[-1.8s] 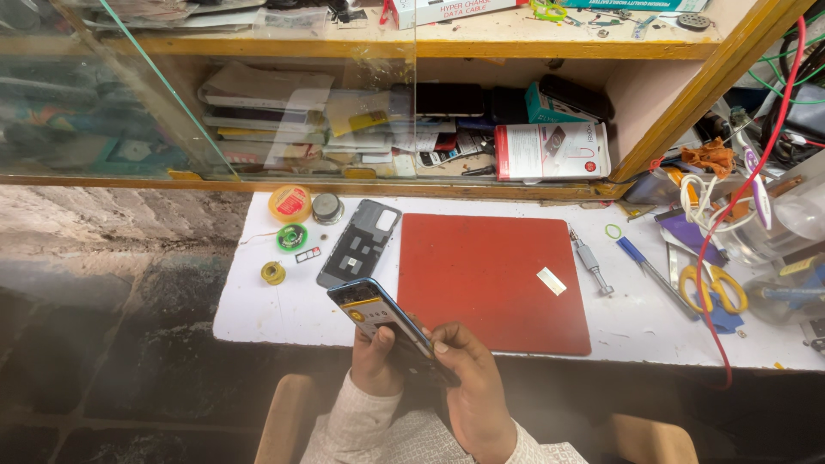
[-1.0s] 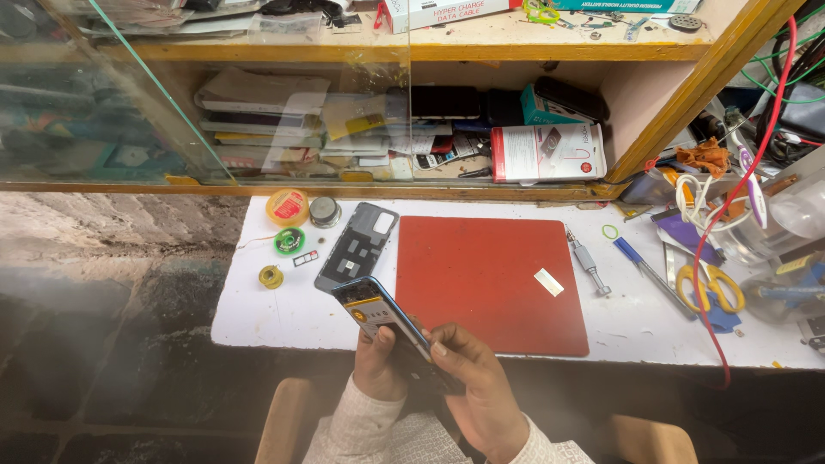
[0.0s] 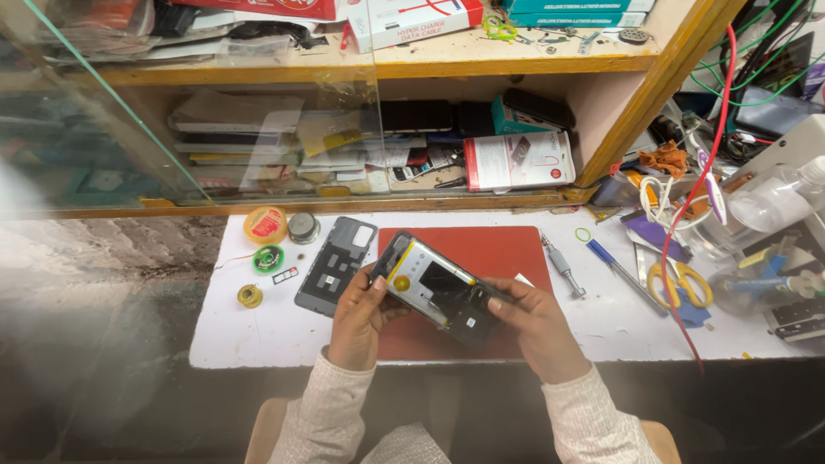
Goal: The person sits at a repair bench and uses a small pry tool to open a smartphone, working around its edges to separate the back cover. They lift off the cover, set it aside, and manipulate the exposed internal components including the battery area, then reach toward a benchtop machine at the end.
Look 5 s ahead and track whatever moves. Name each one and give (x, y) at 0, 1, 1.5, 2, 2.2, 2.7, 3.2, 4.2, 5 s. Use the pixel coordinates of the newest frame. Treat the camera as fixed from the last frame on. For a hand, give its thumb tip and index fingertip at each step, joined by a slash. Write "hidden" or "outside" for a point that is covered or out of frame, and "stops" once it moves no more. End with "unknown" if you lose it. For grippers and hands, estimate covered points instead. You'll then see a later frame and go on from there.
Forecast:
blue-edged smartphone with exposed battery: (436, 290) (443, 303) (415, 342) (422, 301) (409, 302) (417, 296) (404, 301) (396, 292) (401, 295)
small metal pry blade: (523, 280) (523, 280) (523, 280) (521, 289) (521, 289) (506, 296) (439, 286) (424, 284) (436, 298)
left hand: (375, 279)/(391, 266) (408, 292)/(416, 283) (402, 295)/(426, 293) (411, 297)/(407, 263) (396, 284)/(401, 259) (368, 264)/(397, 238) (365, 264)/(376, 235) (368, 271)/(374, 236) (370, 276)/(376, 240)
right hand: (495, 303)/(483, 283) (486, 342)/(466, 297) (462, 330)/(435, 317) (521, 310)/(530, 295) (519, 310)/(529, 300) (502, 321)/(504, 306) (432, 320)/(432, 298) (418, 321)/(415, 301) (424, 326)/(421, 310)

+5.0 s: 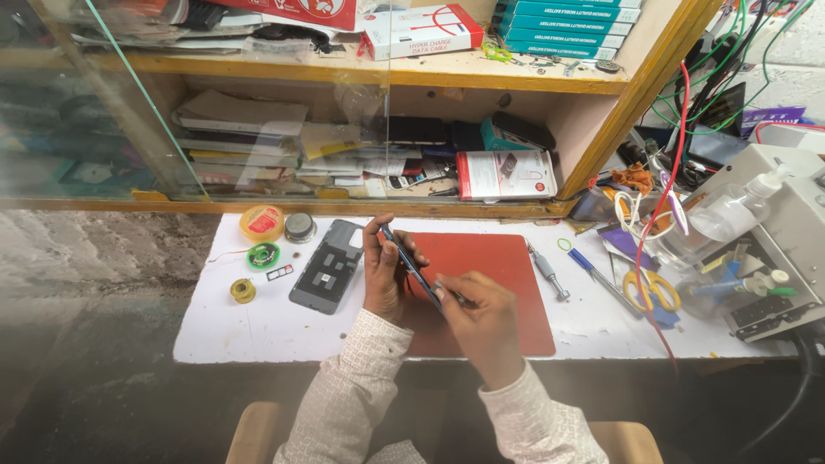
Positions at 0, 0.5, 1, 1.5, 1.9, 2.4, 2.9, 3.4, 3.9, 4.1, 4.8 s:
blue-edged smartphone with exposed battery: (414, 268) (413, 267) (412, 262) (413, 271) (417, 277) (421, 280) (418, 273) (443, 284) (471, 289) (469, 319) (469, 295)
small metal pry blade: (437, 286) (431, 276) (427, 272) (434, 290) (440, 295) (443, 295) (460, 306) (501, 308) (511, 311) (494, 317) (504, 305)
left hand: (388, 246)/(390, 218) (391, 247)/(393, 214) (394, 250)/(394, 216) (397, 258)/(393, 221) (396, 256)/(393, 220) (395, 252)/(392, 221) (381, 234)/(386, 219) (389, 239)/(415, 248) (450, 277)/(447, 277) (451, 285)/(457, 290) (428, 261)/(449, 270)
right hand: (439, 292)/(436, 277) (439, 286)/(439, 270) (435, 287)/(434, 269) (437, 293)/(434, 278) (444, 300)/(441, 286) (446, 302)/(442, 289) (464, 309)/(460, 292) (479, 330)/(489, 306) (485, 322)/(496, 303) (472, 329)/(481, 307) (475, 319)/(492, 300)

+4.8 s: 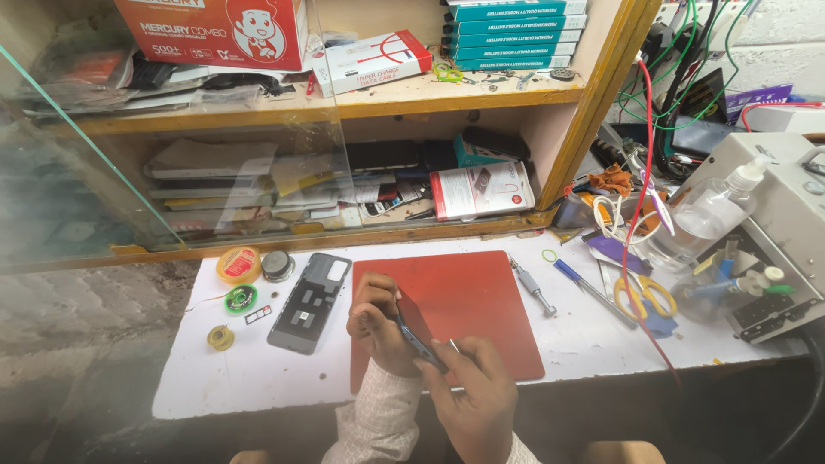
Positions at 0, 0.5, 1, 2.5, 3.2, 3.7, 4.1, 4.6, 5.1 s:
blue-edged smartphone with exposed battery: (414, 339) (424, 335) (430, 337) (434, 324) (449, 301) (463, 298) (488, 334) (419, 311) (427, 333)
small metal pry blade: (454, 345) (463, 339) (460, 342) (452, 333) (495, 351) (521, 362) (498, 351) (438, 318) (433, 314)
left hand: (358, 313)/(394, 313) (375, 309)/(400, 310) (396, 301)/(409, 305) (425, 318)/(429, 316) (536, 362)/(498, 348) (544, 357)/(508, 343) (481, 307)/(476, 317) (363, 258)/(400, 279) (422, 333)/(421, 313)
right hand: (425, 362)/(441, 341) (435, 355)/(448, 335) (426, 357)/(440, 336) (457, 342)/(460, 321) (515, 371)/(512, 353) (522, 367)/(520, 351) (502, 361)/(501, 341) (446, 332)/(443, 309) (440, 323)/(438, 305)

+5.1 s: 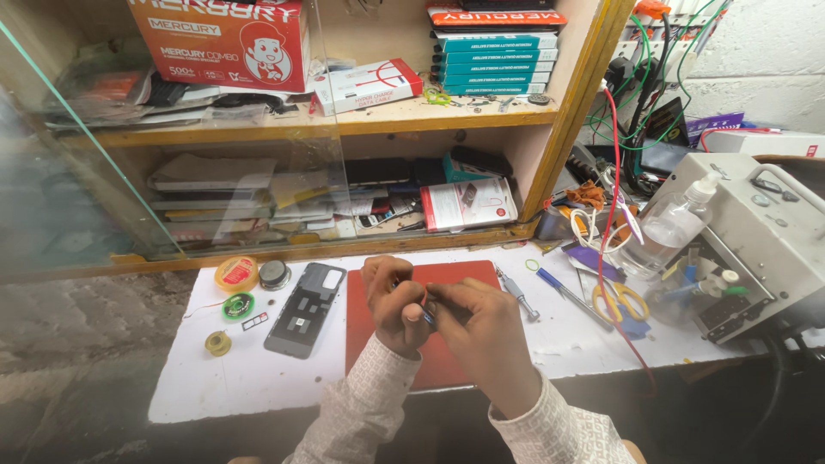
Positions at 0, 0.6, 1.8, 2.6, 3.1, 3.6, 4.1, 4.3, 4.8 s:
blue-edged smartphone with exposed battery: (423, 313) (429, 296) (421, 294) (419, 289) (414, 294) (400, 287) (400, 288) (400, 291) (397, 280)
small metal pry blade: (428, 298) (434, 285) (422, 279) hidden hidden hidden hidden hidden hidden
left hand: (419, 308)/(417, 299) (425, 287)/(416, 282) (411, 275)/(406, 275) (405, 263)/(405, 267) (416, 239)/(404, 257) (400, 243)/(386, 251) (398, 238)/(381, 247) (397, 237)/(383, 245) (406, 245)/(381, 240)
right hand: (434, 304)/(432, 290) (441, 294)/(436, 278) (430, 290)/(423, 269) (429, 289)/(422, 271) (421, 289)/(419, 270) (415, 283)/(406, 266) (408, 285)/(402, 268) (410, 286)/(404, 269) (416, 289)/(409, 271)

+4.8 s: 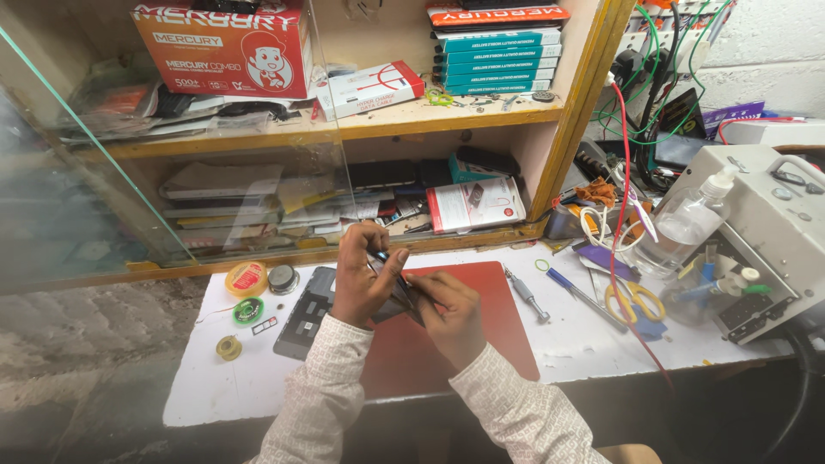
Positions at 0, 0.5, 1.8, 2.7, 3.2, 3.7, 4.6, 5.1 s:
blue-edged smartphone with exposed battery: (397, 286) (391, 283) (360, 277) (358, 281) (360, 282) stops
small metal pry blade: hidden (419, 288) (389, 291) (388, 295) (394, 300) (401, 304) (409, 306) (453, 289)
left hand: (406, 250)/(380, 246) (386, 250)/(363, 242) (333, 248)/(320, 240) (333, 251)/(319, 246) stops
right hand: (417, 294)/(409, 276) (426, 295)/(424, 279) (393, 295)/(393, 282) (394, 298)/(389, 287) (397, 302)/(388, 290) (406, 307)/(398, 300) (414, 310)/(407, 300) (418, 314)/(410, 303)

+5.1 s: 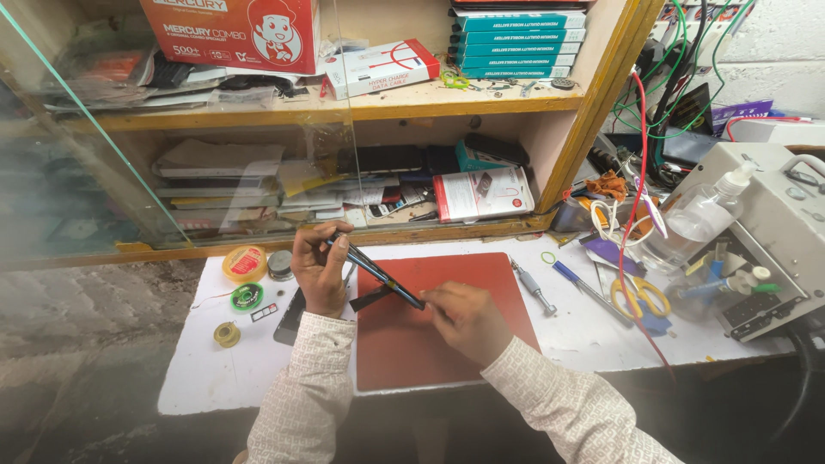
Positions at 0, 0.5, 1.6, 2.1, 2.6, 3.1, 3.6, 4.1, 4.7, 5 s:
blue-edged smartphone with exposed battery: (379, 273) (378, 264) (392, 269) (432, 295) (436, 301) (435, 301) (432, 303) (428, 307) (435, 316) (435, 322)
small metal pry blade: (470, 281) (507, 266) hidden hidden hidden hidden hidden hidden hidden hidden
left hand: (344, 240)/(331, 236) (340, 237)/(334, 227) (342, 229)/(345, 237) (394, 263)/(402, 273) (421, 298)/(407, 282) (423, 300)/(410, 287) (420, 301)/(408, 289) (414, 303)/(408, 294) (411, 311)/(408, 298) (396, 324)/(391, 310)
right hand: (434, 306)/(426, 295) (508, 274)/(510, 265) (435, 283)/(433, 274) (486, 295)/(483, 288) (495, 291)/(488, 281) (494, 289)/(487, 277) (483, 295)/(475, 281) (481, 299)/(466, 286) (475, 296)/(465, 291) (466, 298)/(459, 294)

